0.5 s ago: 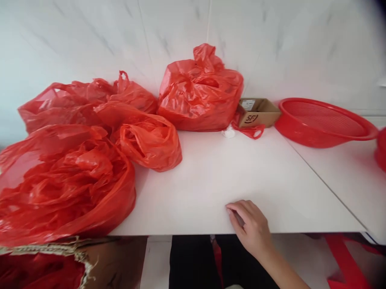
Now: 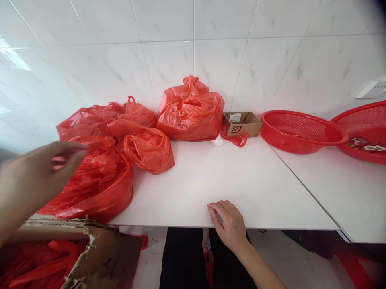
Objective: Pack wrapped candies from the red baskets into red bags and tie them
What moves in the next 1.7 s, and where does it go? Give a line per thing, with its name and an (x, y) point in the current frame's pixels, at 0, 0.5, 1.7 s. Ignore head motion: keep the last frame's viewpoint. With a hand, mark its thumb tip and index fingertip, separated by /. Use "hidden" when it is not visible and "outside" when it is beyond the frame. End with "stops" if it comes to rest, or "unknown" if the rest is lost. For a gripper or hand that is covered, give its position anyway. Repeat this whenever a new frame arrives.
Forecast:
right hand: (212, 210)/(208, 208) (216, 211)/(210, 213) (246, 190)/(233, 180)

